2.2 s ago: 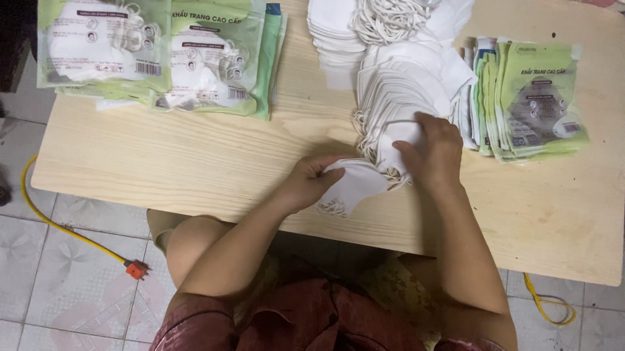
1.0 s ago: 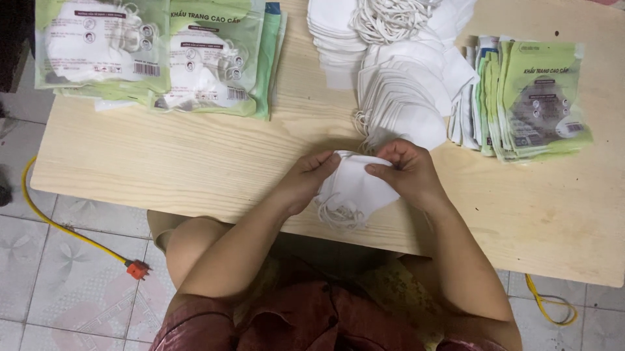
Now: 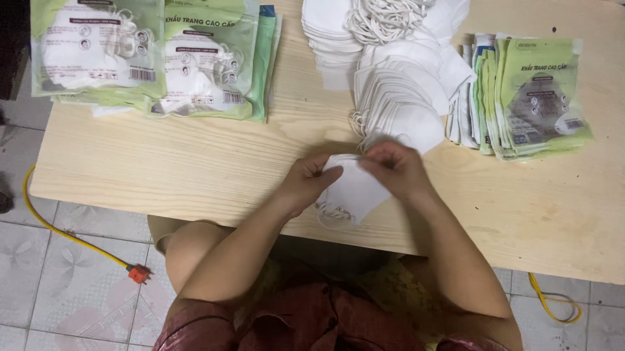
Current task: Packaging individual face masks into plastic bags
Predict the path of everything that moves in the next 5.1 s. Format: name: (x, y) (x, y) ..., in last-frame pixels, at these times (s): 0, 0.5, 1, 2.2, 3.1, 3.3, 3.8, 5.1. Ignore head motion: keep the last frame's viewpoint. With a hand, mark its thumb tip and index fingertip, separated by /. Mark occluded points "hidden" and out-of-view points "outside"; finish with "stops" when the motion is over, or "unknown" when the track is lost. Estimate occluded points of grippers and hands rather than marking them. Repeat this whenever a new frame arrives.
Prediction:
stack of white face masks: (352, 188) (352, 186) (349, 184) (352, 186) (346, 183) (336, 173) (352, 178) (360, 183)
left hand: (341, 168)/(348, 163) (341, 166)/(345, 161) (339, 166)/(342, 158) (338, 166)/(342, 155) (340, 166)/(341, 154) (322, 154)/(315, 129) (322, 143)/(342, 149) (343, 126)/(357, 138)
right hand: (356, 165)/(363, 154) (401, 136)/(428, 114) (406, 136)/(424, 128) (405, 136)/(432, 107) (358, 166)/(367, 145) (370, 193)/(356, 157) (355, 190)/(356, 160) (376, 209)/(369, 159)

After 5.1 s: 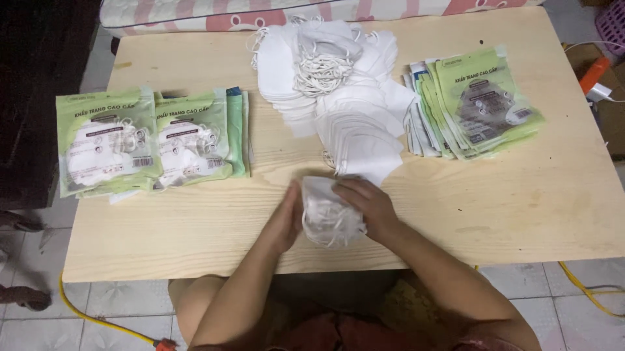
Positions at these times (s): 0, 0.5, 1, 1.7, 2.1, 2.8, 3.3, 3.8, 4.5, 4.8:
stack of white face masks: (329, 210) (319, 210) (326, 217) (312, 223) (308, 223) (312, 224) stops
left hand: (298, 164)/(322, 172) (313, 198)/(315, 186) (320, 208)/(322, 192) (283, 186)/(305, 191) (287, 181)/(316, 194) (288, 184)/(312, 197) (291, 185)/(315, 194) stops
right hand: (348, 229)/(335, 187) (340, 197)/(321, 189) (335, 218)/(335, 202) (322, 226)/(316, 211) (327, 218)/(320, 196) (328, 227)/(322, 209) (334, 225)/(326, 208) (332, 220)/(324, 204) (327, 223)/(322, 203) (332, 218)/(320, 206)

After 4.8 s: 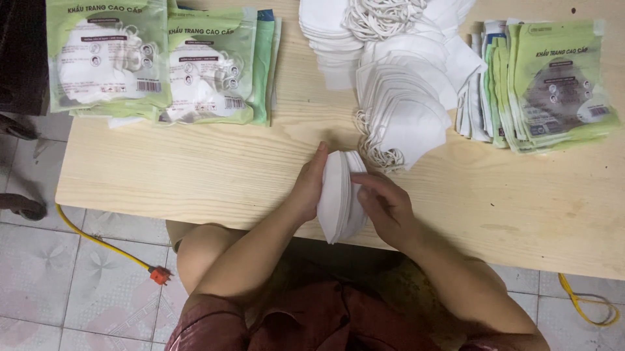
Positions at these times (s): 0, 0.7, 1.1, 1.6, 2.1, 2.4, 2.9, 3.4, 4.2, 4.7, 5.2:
stack of white face masks: (341, 195) (342, 196) (342, 196) (343, 196) (342, 194) (361, 172) (357, 169) (302, 150) (158, 120) (153, 116) (159, 116)
green plastic mask bag: (561, 82) (561, 82) (561, 82) (561, 82) (561, 82) (561, 82) (561, 82) (561, 82) (567, 74) (565, 72) (304, 200)
left hand: (322, 145)/(343, 157) (323, 147)/(339, 157) (326, 147)/(342, 157) (325, 148)/(342, 158) (337, 148)/(338, 148) (338, 146)/(330, 133) (342, 186)/(352, 177) (309, 169)/(314, 156) (193, 145)/(204, 129) (189, 145)/(194, 115) (190, 139)/(197, 129)
right hand: (364, 192)/(354, 176) (354, 198)/(354, 175) (360, 194)/(354, 174) (361, 192)/(354, 173) (352, 193)/(363, 160) (388, 173)/(398, 148) (385, 184)/(384, 163) (516, 148)/(520, 129) (543, 136)/(543, 124) (549, 122)/(553, 103) (261, 164)/(262, 136)

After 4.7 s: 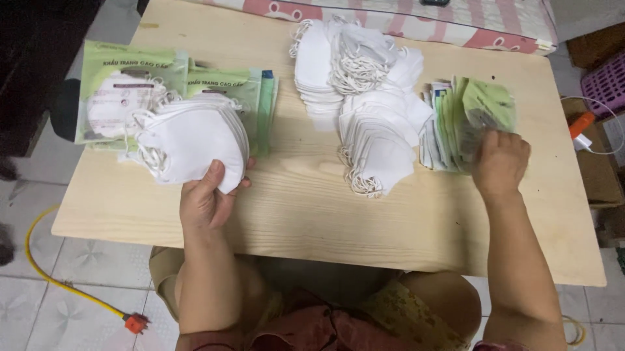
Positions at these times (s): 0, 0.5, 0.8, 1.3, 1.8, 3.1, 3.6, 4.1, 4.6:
stack of white face masks: (190, 141) (201, 139) (207, 143) (245, 143) (349, 207) (378, 182) (350, 202) (344, 205) (344, 205)
green plastic mask bag: (490, 117) (305, 217) (285, 218) (285, 218) (285, 218) (287, 217) (290, 203) (286, 200) (293, 206)
green plastic mask bag: hidden (441, 154) (441, 154) (475, 121) stops
left hand: (220, 164)/(219, 143) (224, 157)/(228, 151) (230, 163)/(233, 152) (265, 167)/(259, 143) (340, 226)/(346, 212) (324, 212)/(319, 205) (318, 198)/(315, 197) (318, 201)/(315, 198) (327, 204)/(325, 206)
right hand: (486, 152)/(486, 138) (268, 186)/(270, 163) (359, 185)/(366, 163) (491, 178)/(485, 158) (365, 225)/(354, 199) (386, 191)/(385, 165) (356, 213)/(354, 192) (348, 212)/(346, 196) (341, 207)/(340, 193)

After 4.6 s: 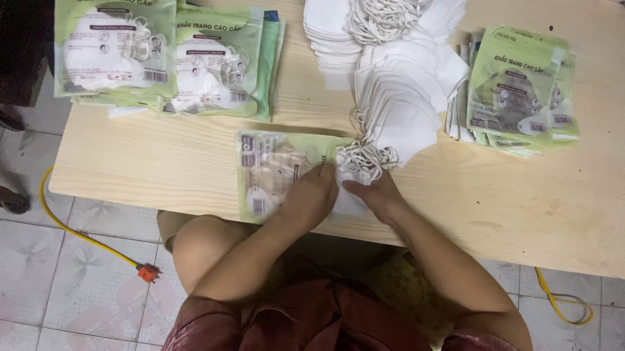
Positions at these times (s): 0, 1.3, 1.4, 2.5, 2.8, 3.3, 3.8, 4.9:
stack of white face masks: (352, 179) (309, 208) (307, 206) (355, 195) (362, 190) (356, 154) (279, 106) (189, 56)
green plastic mask bag: (293, 178) (313, 198) (313, 197) (363, 179) (370, 171) (363, 125) (283, 90) (194, 54)
left hand: (331, 178)/(329, 181) (338, 175)/(330, 164) (325, 171)/(309, 150) (304, 150)/(309, 151) (324, 165)/(324, 169) (326, 174)/(326, 165) (294, 217)/(290, 201) (264, 191)/(264, 171)
right hand: (347, 182)/(348, 164) (346, 184)/(337, 179) (349, 182)/(341, 173) (389, 150)/(394, 140) (400, 150)/(405, 138) (412, 148)/(440, 125) (259, 114)/(281, 124) (363, 127)/(368, 112)

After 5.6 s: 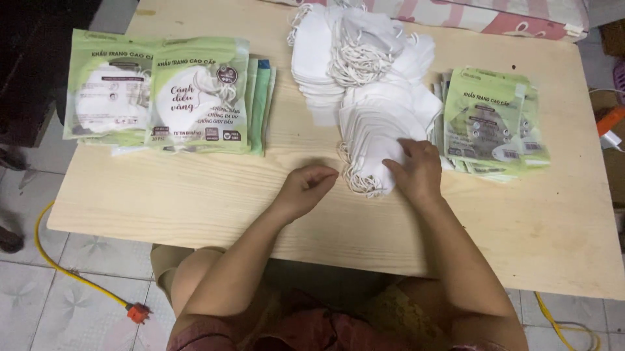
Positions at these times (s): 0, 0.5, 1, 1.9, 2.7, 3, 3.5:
white face mask: (376, 164) (357, 196) (346, 197) (327, 186) (331, 199) (333, 204) (334, 209)
white face mask: hidden hidden (386, 157) (372, 193) (352, 203) (347, 209) (347, 212)
left hand: (334, 178)/(338, 174) (347, 187)/(344, 162) (333, 178)/(341, 183) (321, 168)/(333, 171) (332, 180)/(344, 185) (336, 185)/(347, 191) (339, 189)/(350, 197)
right hand: (386, 159)/(401, 140) (368, 189)/(373, 182) (386, 159)/(404, 138) (383, 183)/(389, 162) (352, 191)/(354, 171) (349, 192)/(349, 179) (349, 195)/(345, 181)

